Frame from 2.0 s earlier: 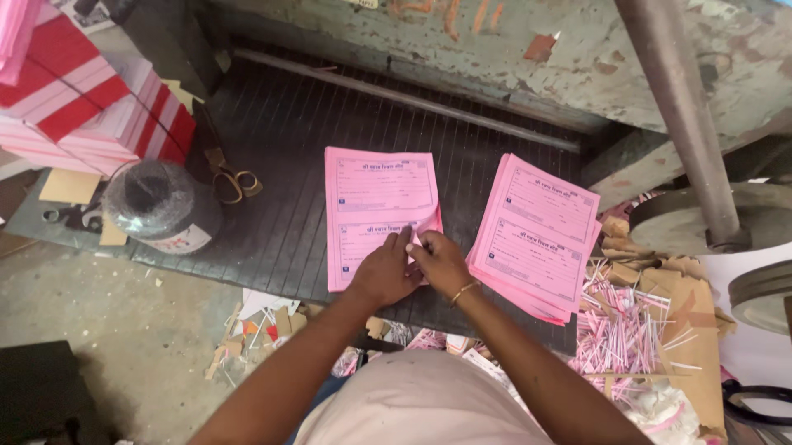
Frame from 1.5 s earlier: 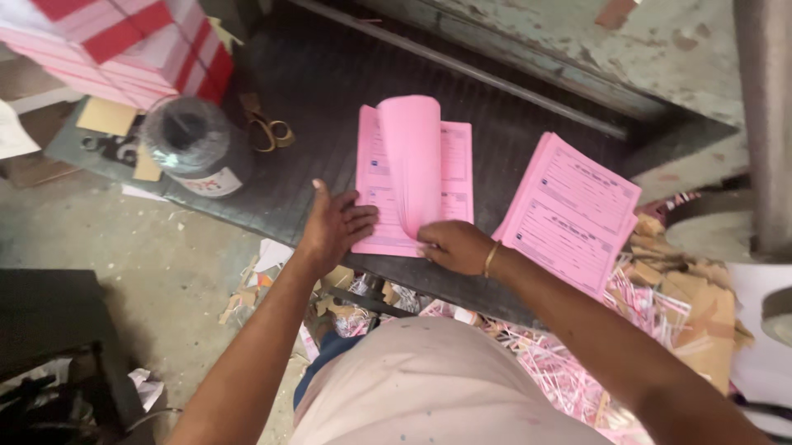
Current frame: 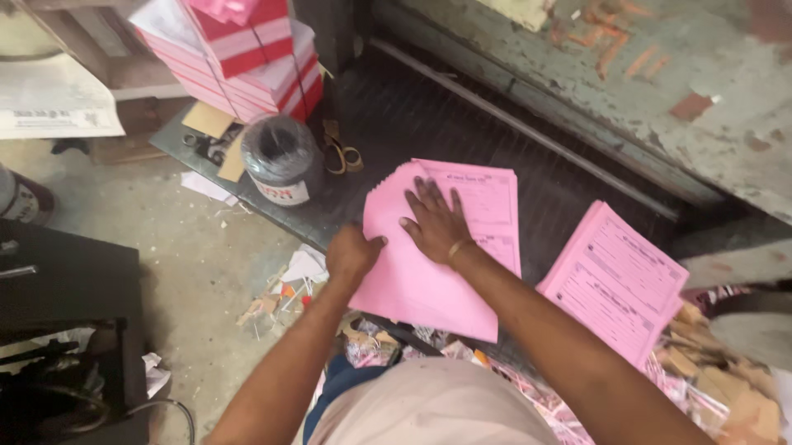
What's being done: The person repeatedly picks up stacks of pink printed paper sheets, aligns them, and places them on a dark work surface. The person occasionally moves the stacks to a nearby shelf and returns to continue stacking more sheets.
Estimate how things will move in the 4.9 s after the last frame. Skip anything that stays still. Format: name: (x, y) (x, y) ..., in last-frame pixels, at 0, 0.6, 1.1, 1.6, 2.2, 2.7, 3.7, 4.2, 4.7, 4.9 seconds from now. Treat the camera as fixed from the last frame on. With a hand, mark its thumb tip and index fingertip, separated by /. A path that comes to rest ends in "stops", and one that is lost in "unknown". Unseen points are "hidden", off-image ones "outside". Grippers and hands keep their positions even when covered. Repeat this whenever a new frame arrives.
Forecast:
stack of pink printed forms: (415, 257) (415, 232) (428, 245) (460, 266) (446, 221) (439, 226) (453, 238) (453, 238) (434, 226) (417, 203)
left hand: (386, 244)/(363, 238) (365, 243)/(376, 256) (394, 254)/(413, 234) (383, 221)/(388, 207) (425, 263)/(416, 264) (421, 264)/(413, 261) (420, 274)/(416, 270) (419, 277)/(416, 270) (409, 267)/(409, 265) (401, 259)/(403, 252)
right hand: (403, 225)/(410, 192) (403, 279)/(410, 287) (441, 242)/(431, 246) (463, 262)/(453, 250) (474, 335)/(471, 324) (473, 317)/(471, 277) (499, 255)/(509, 210) (519, 196)/(514, 190) (507, 221)/(510, 222) (561, 212)/(562, 203)

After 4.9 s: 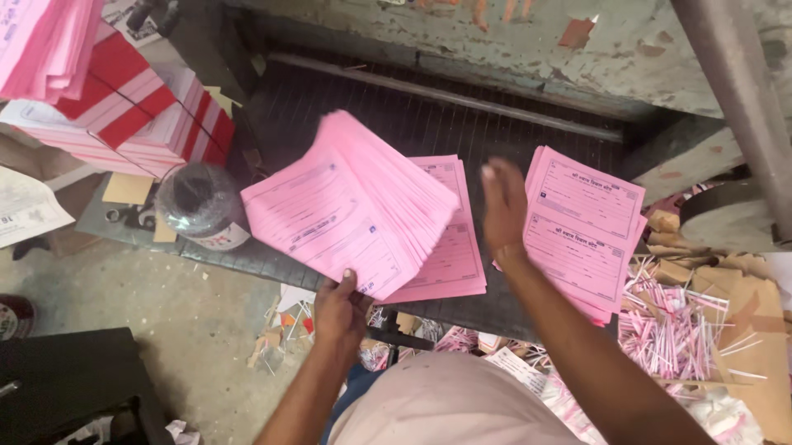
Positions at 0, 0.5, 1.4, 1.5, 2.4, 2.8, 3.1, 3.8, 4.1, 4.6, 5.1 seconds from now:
stack of pink printed forms: (351, 208) (397, 226) (415, 265) (423, 256) (410, 251) (415, 256) (420, 265) (406, 264) (394, 197) (412, 236) (373, 245)
left hand: (351, 267)/(354, 259) (385, 285)/(378, 282) (370, 281)/(364, 285) (371, 281)/(362, 284) (375, 275)/(372, 277) (373, 277)/(371, 274) (376, 281)/(373, 278) (362, 282)/(359, 276) (336, 249)/(341, 241) (342, 252)/(328, 231) (405, 238)/(394, 197)
right hand: (489, 175)/(491, 164) (445, 248)/(440, 236) (450, 235)/(447, 235) (454, 228)/(454, 237) (401, 266)/(391, 243) (377, 188)/(372, 172) (340, 240)/(333, 220) (425, 258)/(423, 235) (475, 209)/(470, 203) (477, 236)/(485, 210) (448, 231)/(444, 221)

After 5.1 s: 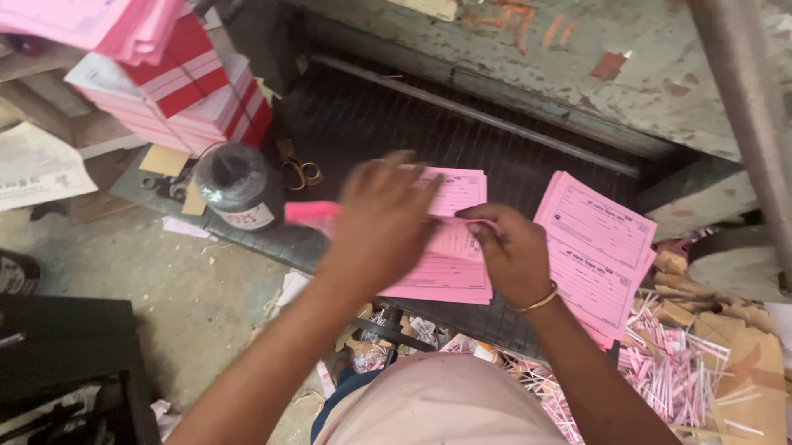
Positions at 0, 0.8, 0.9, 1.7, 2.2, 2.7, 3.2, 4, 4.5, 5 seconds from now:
stack of pink printed forms: (402, 229) (434, 218) (438, 226) (365, 121) outside (87, 18) stops
stack of pink printed forms: (445, 241) (445, 241) (445, 241) (445, 241) (445, 241) (445, 241) (391, 263) (451, 215) (441, 222) (441, 211)
left hand: (438, 223)/(434, 181) (361, 224)/(348, 193) (360, 222)/(348, 197) (310, 187)/(292, 160) outside (57, 41)/(43, 36) (350, 290)/(349, 285) (390, 227)/(385, 207) (387, 236)/(388, 218) (381, 255)/(368, 223)
right hand: (473, 226)/(471, 216) (475, 225)/(476, 203) (468, 223)/(469, 204) (458, 211)/(441, 194) (476, 244)/(476, 240) (456, 246)/(472, 220) (428, 277)/(415, 230) (475, 231)/(474, 218) (460, 252)/(467, 236) (467, 269)/(465, 262)

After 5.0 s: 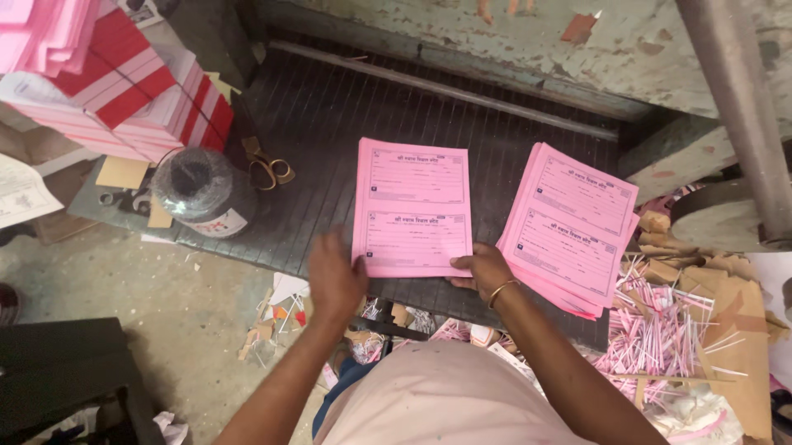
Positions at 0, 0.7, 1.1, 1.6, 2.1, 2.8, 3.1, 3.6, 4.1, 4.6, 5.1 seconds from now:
stack of pink printed forms: (413, 209) (418, 206) (419, 205) (417, 203) (415, 204) (364, 212) (332, 250) (336, 261) (334, 265) (333, 259) (350, 250)
left hand: (364, 257)/(345, 225) (449, 257)/(443, 223) (445, 254)/(440, 222) (441, 257)/(437, 220) (431, 256)/(435, 220) (286, 222)/(355, 219) (283, 207)/(329, 226) (335, 242)/(301, 251) (337, 247)/(310, 257) (325, 306)/(328, 313) (339, 273)/(342, 240)
right hand: (454, 259)/(451, 251) (444, 232)/(447, 251) (445, 238)/(452, 254) (446, 233)/(455, 240) (437, 236)/(441, 248) (427, 288)/(438, 281) (438, 304)/(440, 300) (406, 291)/(416, 284) (328, 230)/(325, 195) (356, 334)/(343, 268) (385, 240)/(379, 251)

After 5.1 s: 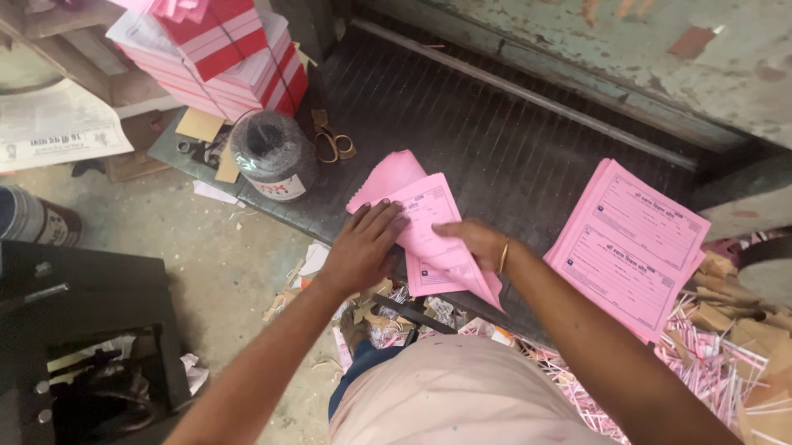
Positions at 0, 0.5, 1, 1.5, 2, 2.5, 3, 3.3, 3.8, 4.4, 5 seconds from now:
stack of pink printed forms: (423, 229) (482, 225) (451, 210) (451, 216) (464, 226) (461, 233) (439, 215) (438, 217) (433, 198) (429, 197) (429, 206)
left hand: (390, 252)/(401, 220) (387, 215)/(386, 202) (440, 247)/(432, 245) (435, 252)/(428, 244) (436, 260)/(423, 253) (434, 265)/(420, 257) (421, 253)/(416, 248) (410, 251)/(409, 246) (392, 238)/(403, 231) (385, 242)/(396, 234) (385, 247)/(399, 241)
right hand: (435, 230)/(426, 240) (599, 170)/(567, 180) (497, 289)/(494, 275) (518, 248)/(533, 219) (512, 204)/(524, 188) (499, 180)/(505, 174) (512, 209)/(515, 204) (520, 219)/(519, 213) (513, 227)/(507, 219) (519, 222)/(505, 210) (498, 241)/(498, 216)

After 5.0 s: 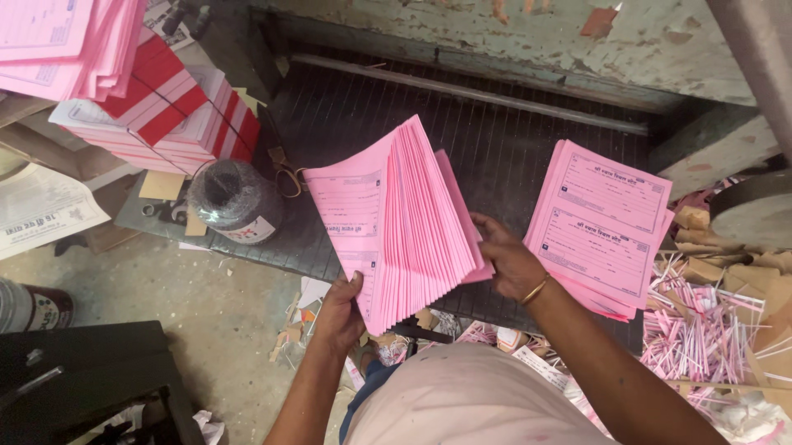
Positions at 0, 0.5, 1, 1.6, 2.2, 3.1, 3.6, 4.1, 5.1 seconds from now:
stack of pink printed forms: (396, 222) (411, 242) (393, 237) (387, 225) (385, 219) stops
right hand: (468, 244)/(465, 218) (478, 145)/(476, 145) (438, 258)/(441, 246) (430, 250)/(438, 230) (427, 253)/(437, 228) (428, 247)/(427, 235) (431, 249)/(431, 236) (434, 251)/(432, 236) (420, 259)/(436, 237)

